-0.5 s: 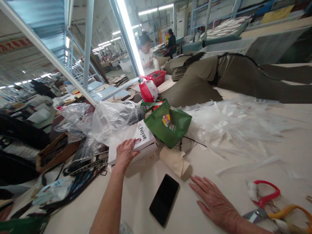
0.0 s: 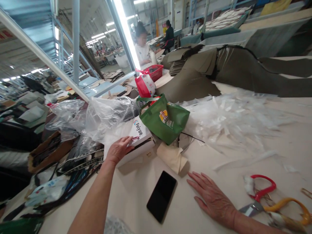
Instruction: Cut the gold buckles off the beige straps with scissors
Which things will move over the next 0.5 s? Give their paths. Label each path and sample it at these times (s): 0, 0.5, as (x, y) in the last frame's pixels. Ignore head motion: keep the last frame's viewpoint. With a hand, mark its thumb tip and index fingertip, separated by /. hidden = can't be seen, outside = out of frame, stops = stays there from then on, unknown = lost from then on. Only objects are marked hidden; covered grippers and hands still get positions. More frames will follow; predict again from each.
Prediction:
left hand: (132, 146)/(133, 138) (123, 138)/(128, 126)

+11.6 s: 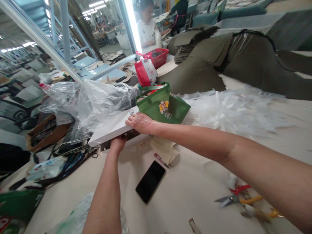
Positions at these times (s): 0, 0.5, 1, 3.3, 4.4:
scissors with red and yellow handles: (241, 200) (241, 200) (241, 200) outside outside
gold buckle: hidden hidden hidden (233, 187) outside
left hand: (127, 135)/(125, 133) (149, 189)/(142, 179) outside (236, 195)/(229, 189) outside
right hand: (132, 124)/(130, 124) (233, 196)/(220, 190) outside/(266, 233) outside outside

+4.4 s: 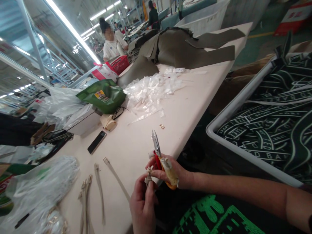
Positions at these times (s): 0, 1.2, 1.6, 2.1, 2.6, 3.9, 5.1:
scissors with red and yellow handles: (162, 162) (170, 161) (174, 156) (176, 160) (175, 169) (187, 180) (187, 182)
beige strap: (149, 183) (160, 200) (163, 202) (165, 208) (167, 196) (163, 206) (168, 181)
gold buckle: (149, 171) (157, 171) (163, 173) (159, 176) (165, 178) (154, 170) (168, 172)
left hand: (151, 181)/(150, 176) (155, 176)/(157, 174) (163, 179)/(162, 175) (161, 181)/(158, 180) (170, 188)/(166, 185) (155, 175)/(158, 183) (169, 181)/(172, 181)
right hand: (149, 177)/(151, 166) (160, 168)/(162, 165) (165, 172)/(163, 168) (168, 174)/(166, 169) (166, 182)/(167, 174) (188, 200)/(189, 193) (190, 201)/(177, 191)

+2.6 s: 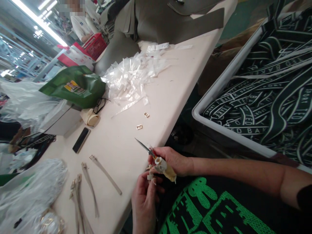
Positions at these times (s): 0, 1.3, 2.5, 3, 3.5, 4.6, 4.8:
scissors with red and yellow handles: (157, 160) (171, 168) (173, 169) (175, 169) (149, 150) (134, 130) (141, 120)
beige strap: (151, 185) (147, 198) (152, 173) (155, 171) (131, 186) (121, 167) (111, 165)
gold buckle: (150, 168) (139, 162) (149, 164) (148, 164) (124, 148) (121, 127) (116, 118)
left hand: (155, 177)/(153, 173) (140, 167)/(145, 172) (153, 172)/(157, 170) (155, 176)/(157, 169) (127, 148)/(133, 154) (122, 131)/(126, 134) (115, 129)/(118, 132)
right hand: (151, 173)/(152, 163) (173, 185)/(175, 177) (174, 185)/(163, 178) (179, 184)/(162, 173) (143, 163)/(150, 160) (122, 134)/(137, 139) (130, 120)/(140, 129)

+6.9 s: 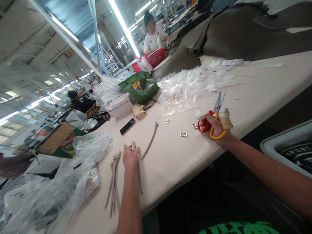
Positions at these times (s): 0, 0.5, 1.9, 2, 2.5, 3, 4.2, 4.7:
scissors with red and yellow handles: (216, 118) (212, 122) (212, 191) (212, 192) (214, 195) (215, 195) (216, 199) (214, 198)
beige strap: (138, 169) (138, 168) (184, 212) (185, 213) (184, 214) (184, 216) (176, 208) (176, 187)
left hand: (136, 148)/(133, 147) (139, 154)/(140, 153) (173, 175)/(173, 178) (173, 175)/(173, 178) (174, 176)/(174, 181) (174, 176)/(178, 183) (176, 180)/(176, 185) (181, 179)/(176, 185)
right hand: (207, 115)/(203, 122) (199, 121)/(199, 125) (213, 214)/(209, 207) (216, 216)/(212, 207) (220, 225)/(217, 210) (224, 226)/(217, 210) (230, 232)/(217, 214) (217, 210)/(215, 209)

